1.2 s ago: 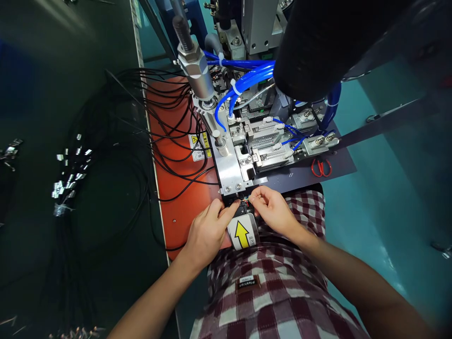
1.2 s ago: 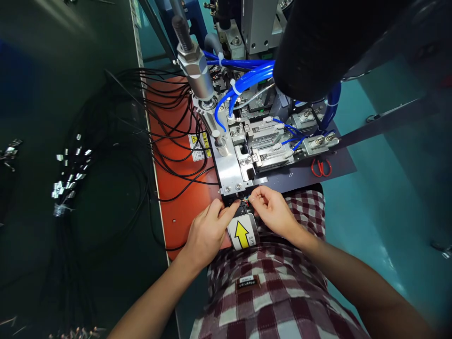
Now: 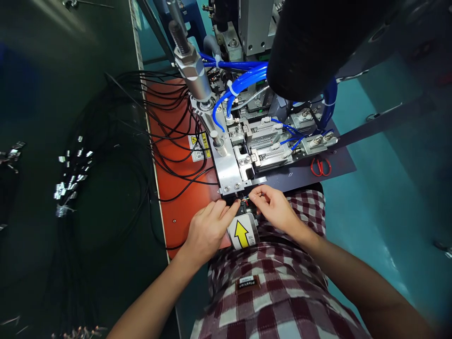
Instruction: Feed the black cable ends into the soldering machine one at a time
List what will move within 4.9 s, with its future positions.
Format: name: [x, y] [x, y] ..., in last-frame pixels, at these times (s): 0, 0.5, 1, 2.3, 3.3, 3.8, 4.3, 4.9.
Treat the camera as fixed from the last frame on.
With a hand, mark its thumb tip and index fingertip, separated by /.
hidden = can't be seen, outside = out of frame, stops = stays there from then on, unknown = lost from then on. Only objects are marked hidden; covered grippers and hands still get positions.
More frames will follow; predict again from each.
black cable: [161, 244] [159, 244] [161, 244] [161, 244] [161, 244] [160, 248] [150, 233] [150, 233]
left hand: [227, 213]/[237, 200] [227, 212]/[237, 200] [227, 212]/[238, 201] [226, 211]/[236, 201] [233, 217]/[240, 200] [215, 243]/[204, 220] [207, 234]/[202, 211] [207, 229]/[202, 207]
right hand: [249, 195]/[249, 198] [250, 195]/[250, 200] [248, 195]/[247, 196] [251, 200]/[251, 203] [248, 193]/[249, 200] [246, 194]/[249, 201] [256, 189]/[253, 198] [265, 199]/[266, 205]

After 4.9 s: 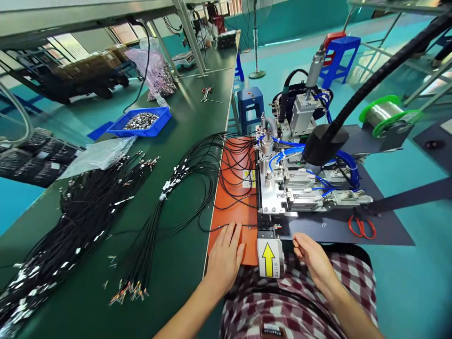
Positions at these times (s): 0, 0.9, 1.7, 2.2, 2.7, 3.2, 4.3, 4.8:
black cable: hidden [170, 230] [235, 227] [228, 244] [228, 239] [231, 233] [228, 232] [227, 231]
left hand: [241, 243]/[241, 224] [169, 234]/[174, 232] [235, 238]/[247, 227] [237, 244]/[237, 243] [276, 250]/[280, 237] [275, 241]/[279, 229] [273, 238]/[271, 242] [271, 236]/[271, 240]
right hand: [295, 234]/[295, 242] [311, 235]/[309, 246] [263, 258]/[260, 237] [277, 246]/[278, 248] [280, 244]/[276, 242] [284, 236]/[281, 241] [274, 242]/[275, 249] [274, 241]/[272, 247]

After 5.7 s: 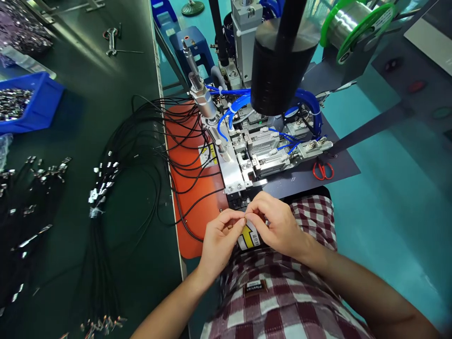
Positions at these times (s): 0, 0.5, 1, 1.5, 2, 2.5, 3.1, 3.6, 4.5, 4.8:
left hand: [246, 220]/[249, 220] [250, 222]/[251, 225] [246, 220]/[248, 224] [241, 215]/[243, 219] [242, 216]/[242, 219] [238, 215]/[240, 221] [239, 220]/[242, 219] [241, 218]/[244, 221] stops

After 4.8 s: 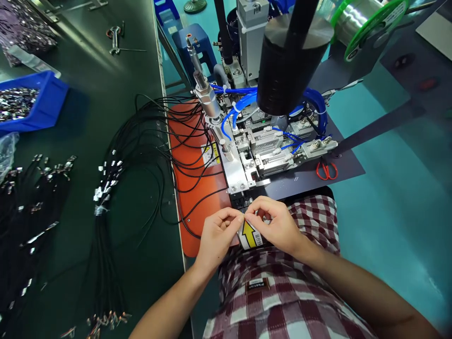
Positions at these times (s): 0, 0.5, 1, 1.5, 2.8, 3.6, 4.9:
left hand: [245, 215]/[244, 221] [248, 222]/[250, 223] [237, 211]/[245, 207] [236, 212]/[247, 202] stops
right hand: [248, 214]/[248, 219] [250, 215]/[255, 222] [252, 201]/[256, 206] [252, 197]/[255, 202] [253, 196]/[256, 202] [253, 203]/[255, 208] [255, 196]/[256, 201]

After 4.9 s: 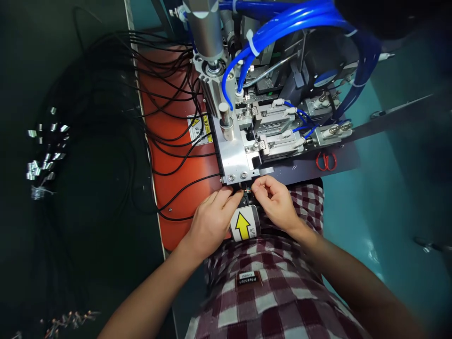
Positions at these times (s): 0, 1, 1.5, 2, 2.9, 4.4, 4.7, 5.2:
black cable: [167, 218] [169, 218] [170, 218] [169, 219] [174, 223] [171, 230] [167, 229] [157, 238]
left hand: [232, 202]/[242, 192] [233, 202]/[243, 192] [231, 202]/[241, 192] [232, 202]/[241, 192] [231, 207]/[241, 191] [219, 223]/[221, 201] [220, 223]/[217, 200] [218, 223]/[217, 199]
right hand: [254, 186]/[254, 191] [252, 186]/[251, 190] [252, 187]/[251, 189] [252, 186]/[251, 191] [251, 182]/[253, 194] [253, 183]/[254, 192] [255, 181]/[255, 191] [271, 183]/[266, 191]

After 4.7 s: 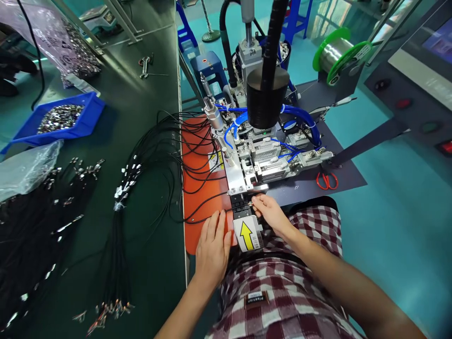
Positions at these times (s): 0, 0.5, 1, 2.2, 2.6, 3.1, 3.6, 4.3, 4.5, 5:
black cable: hidden hidden hidden [205, 215] [241, 215] [185, 265] [187, 258] [191, 247] [189, 247] [189, 250]
left hand: [228, 232]/[225, 211] [226, 231]/[225, 211] [224, 218]/[222, 199] [204, 214]/[211, 202] [246, 219]/[246, 209] [234, 250]/[240, 242] [247, 232]/[251, 220] [257, 221]/[252, 229] [252, 220]/[251, 218] [248, 216]/[251, 217]
right hand: [253, 195]/[255, 205] [266, 197]/[265, 206] [267, 200]/[268, 209] [250, 237]/[247, 220] [266, 250]/[261, 247] [242, 236]/[242, 235] [256, 223]/[254, 221] [258, 219]/[259, 220] [253, 221]/[257, 224] [252, 222]/[256, 227]

